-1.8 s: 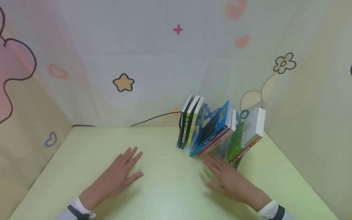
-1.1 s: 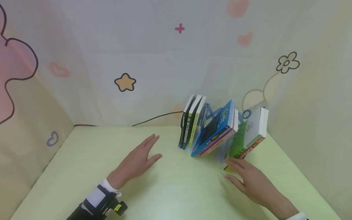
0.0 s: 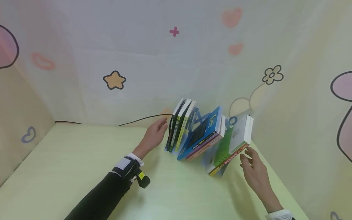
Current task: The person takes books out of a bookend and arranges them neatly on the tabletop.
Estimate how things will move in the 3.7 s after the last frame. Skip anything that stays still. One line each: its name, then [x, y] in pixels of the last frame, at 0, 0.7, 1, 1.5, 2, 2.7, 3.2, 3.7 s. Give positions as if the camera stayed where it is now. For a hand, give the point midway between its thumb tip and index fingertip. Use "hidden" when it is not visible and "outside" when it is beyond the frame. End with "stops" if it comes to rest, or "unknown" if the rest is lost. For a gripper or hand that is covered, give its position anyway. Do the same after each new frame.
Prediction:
blue bookend with row of books: [204, 139] [204, 139] [204, 139] [202, 139] [201, 139] [193, 140] [184, 140] [178, 140]
yellow English reading workbook: [235, 153] [235, 153] [235, 153] [234, 154] [232, 154] [226, 153] [218, 149] [214, 148]
Sherlock Holmes illustrated book: [173, 124] [173, 124] [173, 124] [174, 124] [171, 125] [163, 128] [153, 130] [146, 132]
left hand: [170, 120] [176, 120] [175, 120] [175, 121] [173, 122] [166, 126] [157, 127] [149, 129]
right hand: [242, 147] [236, 144] [233, 144] [235, 144] [233, 144] [226, 143] [217, 140] [211, 139]

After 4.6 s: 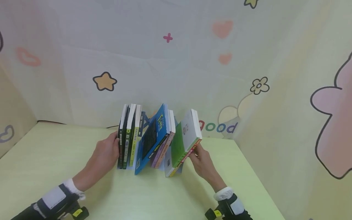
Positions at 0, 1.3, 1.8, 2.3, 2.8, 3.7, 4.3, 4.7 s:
blue bookend with row of books: [155, 144] [148, 142] stops
yellow English reading workbook: [189, 151] [184, 148] [183, 146] [185, 146] [185, 146] [185, 146] [188, 146] [190, 147]
Sherlock Holmes illustrated book: [122, 136] [115, 134] stops
left hand: [127, 133] [119, 132] stops
right hand: [189, 141] [183, 139] [184, 138] [184, 138] [199, 123] [192, 122] [193, 130] [195, 135]

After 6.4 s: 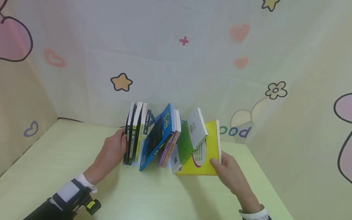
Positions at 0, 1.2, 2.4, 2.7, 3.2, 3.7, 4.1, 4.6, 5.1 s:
yellow English reading workbook: [202, 153] [197, 179] [156, 181] [151, 183] [151, 176] [143, 167] [120, 165] [105, 167] [95, 177]
left hand: [133, 131] [148, 148] [161, 190] [159, 193] [150, 182] [140, 167] [118, 154] [100, 152] [89, 162]
right hand: [209, 154] [220, 176] [179, 168] [176, 166] [177, 155] [178, 157] [197, 153] [212, 135] [202, 126]

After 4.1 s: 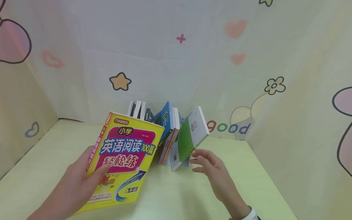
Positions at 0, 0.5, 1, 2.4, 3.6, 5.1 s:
yellow English reading workbook: [119, 164] [104, 166] [95, 175] [84, 195] [74, 199] hidden
left hand: [117, 153] [99, 151] [89, 161] [83, 180] [65, 193] unknown
right hand: [196, 151] [212, 132] [201, 124] [198, 128] stops

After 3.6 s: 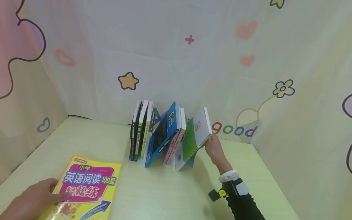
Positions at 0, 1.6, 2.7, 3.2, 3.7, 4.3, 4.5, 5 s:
yellow English reading workbook: [83, 193] hidden [94, 195] stops

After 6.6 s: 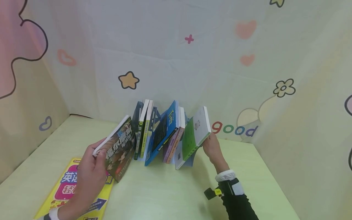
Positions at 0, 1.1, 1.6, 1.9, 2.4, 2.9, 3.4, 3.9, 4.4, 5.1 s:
Sherlock Holmes illustrated book: [118, 149] [125, 166] [142, 174] [153, 179] [164, 183] [164, 187] [161, 189] [158, 193] [162, 191] [163, 188]
left hand: [113, 141] [104, 141] [123, 142] [135, 143] [148, 147] [152, 150] [152, 151] [150, 156] [135, 131] [138, 113]
right hand: [203, 127] [203, 128] [203, 136] [203, 146] [190, 160] [183, 162] [174, 172] [171, 176] [176, 173] [178, 170]

